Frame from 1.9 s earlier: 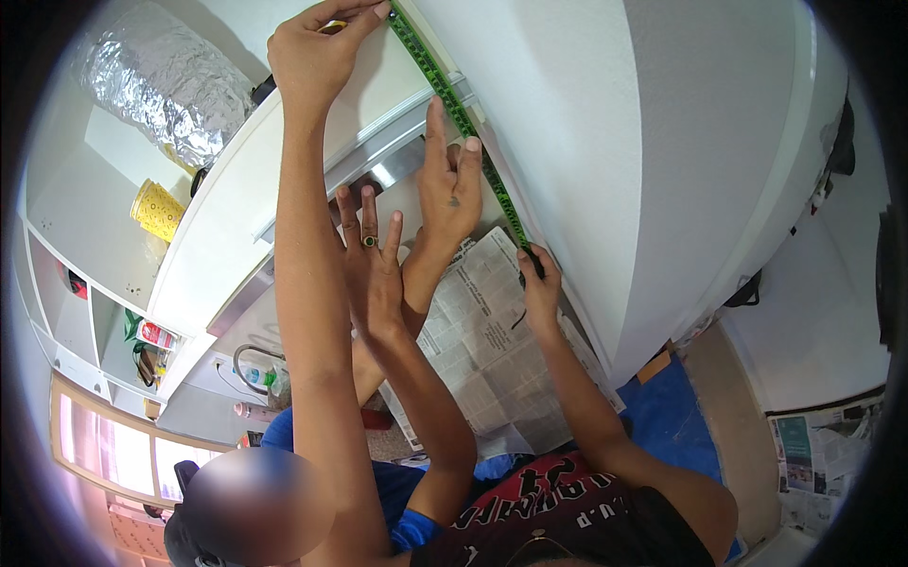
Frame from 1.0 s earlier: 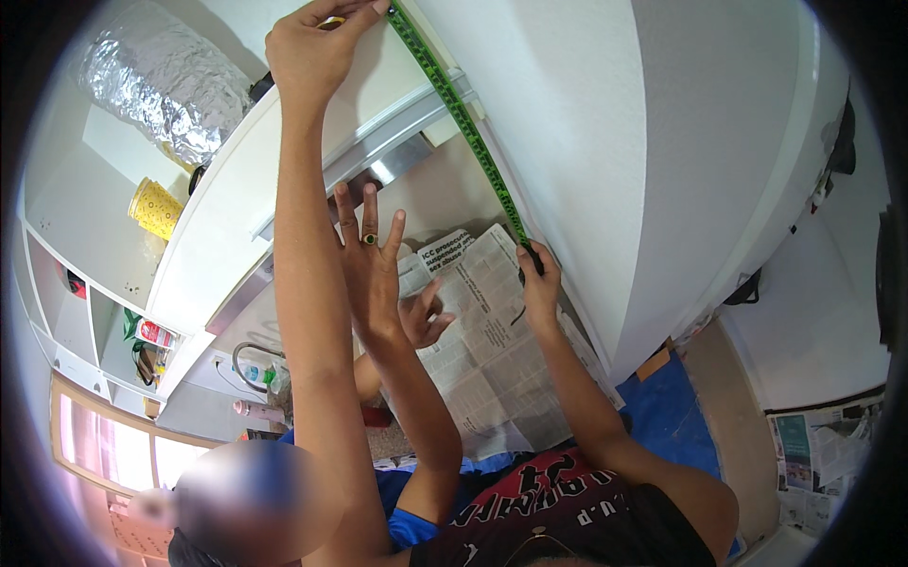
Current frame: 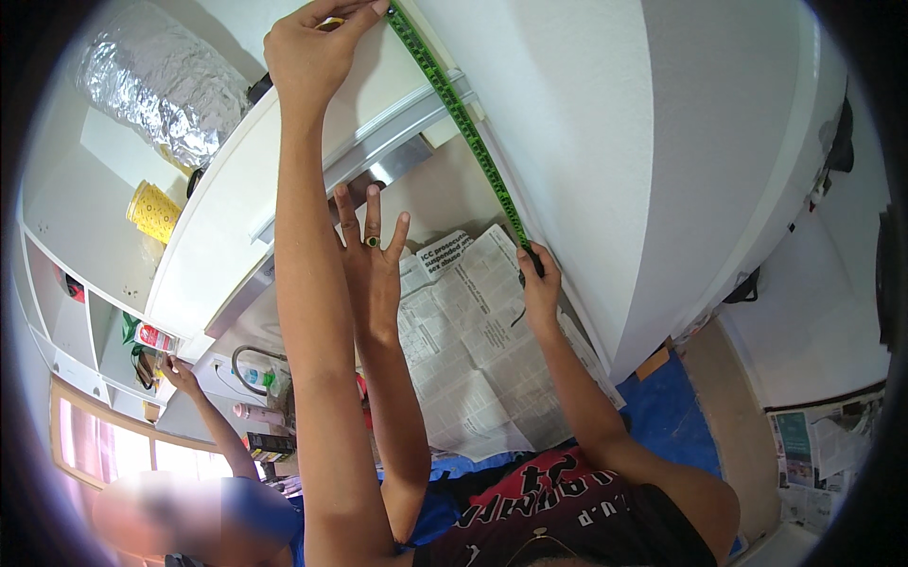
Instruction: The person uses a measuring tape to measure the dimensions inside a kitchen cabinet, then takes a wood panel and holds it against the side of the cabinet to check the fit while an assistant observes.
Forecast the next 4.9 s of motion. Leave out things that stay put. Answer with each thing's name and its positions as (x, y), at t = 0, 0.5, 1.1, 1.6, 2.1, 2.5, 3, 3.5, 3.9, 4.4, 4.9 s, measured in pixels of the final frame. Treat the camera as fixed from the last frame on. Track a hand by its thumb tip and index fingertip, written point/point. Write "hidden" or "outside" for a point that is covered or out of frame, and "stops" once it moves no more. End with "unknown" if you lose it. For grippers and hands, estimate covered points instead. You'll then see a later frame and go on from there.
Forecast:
green measuring tape: (472, 135) (470, 136) (470, 135) (474, 130) (474, 109) (472, 98) (476, 100) (482, 117) (488, 124) (485, 123) (480, 103)
left hand: (382, 5)/outside (380, 6)/outside (381, 3)/outside (382, 6)/outside outside outside outside outside (404, 4)/outside outside outside
right hand: (522, 252)/(522, 244) (520, 252)/(520, 245) (518, 251)/(519, 245) (520, 251)/(519, 248) (527, 241)/(529, 233) (531, 232)/(533, 224) (532, 229)/(533, 222) (529, 236)/(529, 234) (531, 245)/(531, 240) (532, 243)/(530, 242) (535, 233)/(531, 234)

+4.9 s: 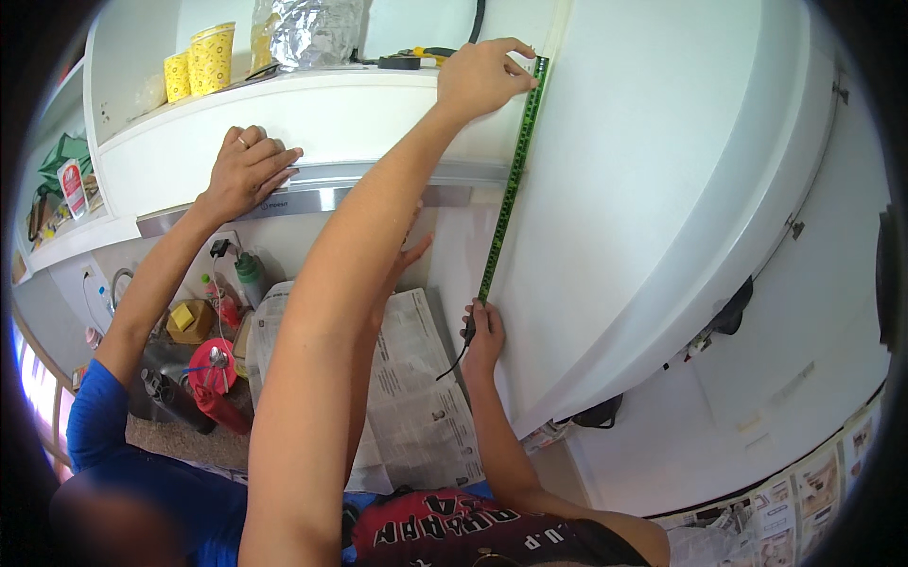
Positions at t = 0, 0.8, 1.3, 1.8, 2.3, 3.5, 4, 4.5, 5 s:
left hand: (533, 82)/(528, 61) (537, 113)/(524, 80) (534, 113)/(523, 95) (530, 115)/(521, 90) (530, 112)/(518, 81) (528, 112)/(514, 81) (530, 111)/(514, 80) (528, 114)/(515, 83) (529, 115)/(528, 79)

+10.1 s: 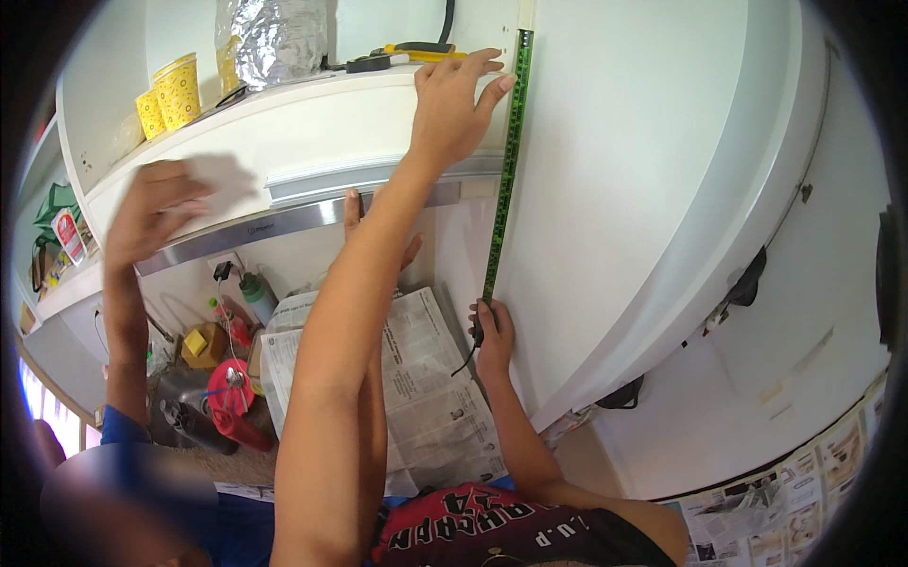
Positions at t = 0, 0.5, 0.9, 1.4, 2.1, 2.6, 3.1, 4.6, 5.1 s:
green measuring tape: (508, 179) (494, 234) (451, 355) (444, 396) (438, 411) (397, 463) (403, 470) (395, 520) (403, 492)
left hand: (512, 81)/(498, 54) (498, 68)/(486, 45) (536, 76)/(509, 55) (487, 60)/(486, 45) (467, 466)/(463, 437) (432, 482)/(441, 475) (417, 479)/(424, 470) (316, 521)/(327, 508) (380, 493)/(399, 481)
right hand: (482, 306)/(477, 303) (486, 375)/(481, 369) (504, 457)/(499, 451) (512, 479)/(505, 473) (508, 486)/(500, 481) (487, 501)/(481, 498) (485, 507)/(479, 506) (487, 517)/(479, 508) (495, 508)/(488, 504)

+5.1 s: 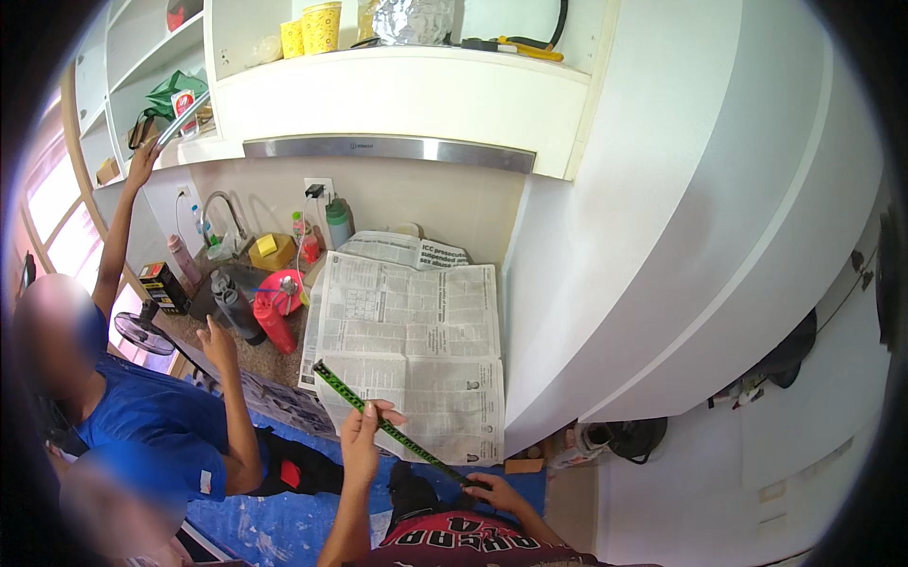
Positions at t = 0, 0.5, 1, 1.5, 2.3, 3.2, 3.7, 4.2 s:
green measuring tape: (389, 428) (401, 425) (398, 421) (398, 418) (400, 401) (508, 293) (452, 238) (477, 205)
left hand: (365, 404)/(388, 406) (382, 403)/(404, 408) (380, 397)/(401, 402) (379, 391)/(401, 397) (380, 364)/(402, 374) (471, 364)/(487, 370) (449, 320)/(458, 341) (363, 170)/(370, 171)
right hand: (465, 490)/(462, 485) (468, 490)/(463, 486) (470, 491)/(463, 486) (471, 488)/(463, 482) (464, 473)/(459, 456) (467, 388)/(484, 371) (464, 360)/(492, 339) (614, 289)/(631, 264)

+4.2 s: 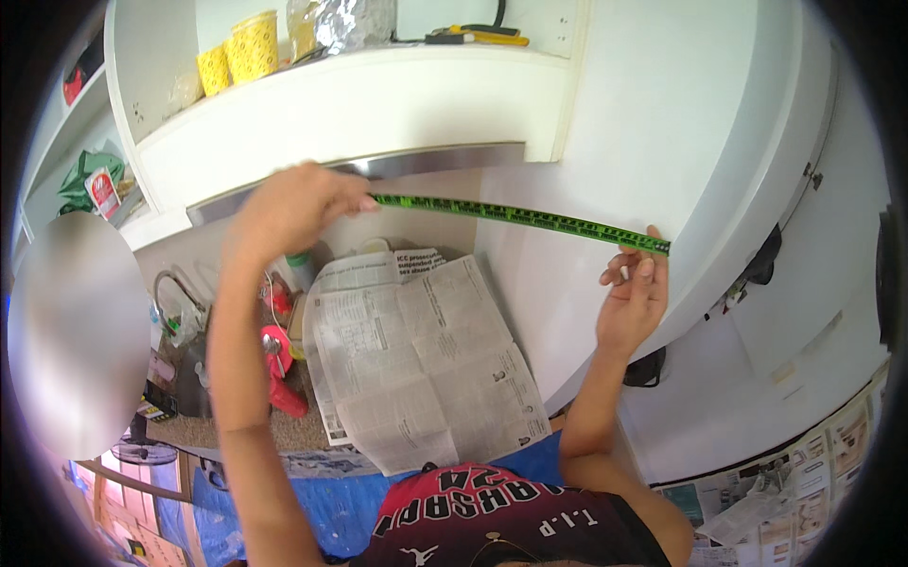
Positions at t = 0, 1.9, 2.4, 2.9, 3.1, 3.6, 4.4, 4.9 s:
green measuring tape: (504, 214) (542, 87) (569, 72) (418, 70) (259, 190) (330, 474) (289, 472) (287, 505)
right hand: (645, 259)/(645, 231) (541, 133)/(537, 133) (548, 139)/(545, 139) (460, 185)/(465, 176) (422, 292)/(420, 283) (425, 170)/(414, 139) (123, 221)/(106, 215) (111, 192)/(94, 192)

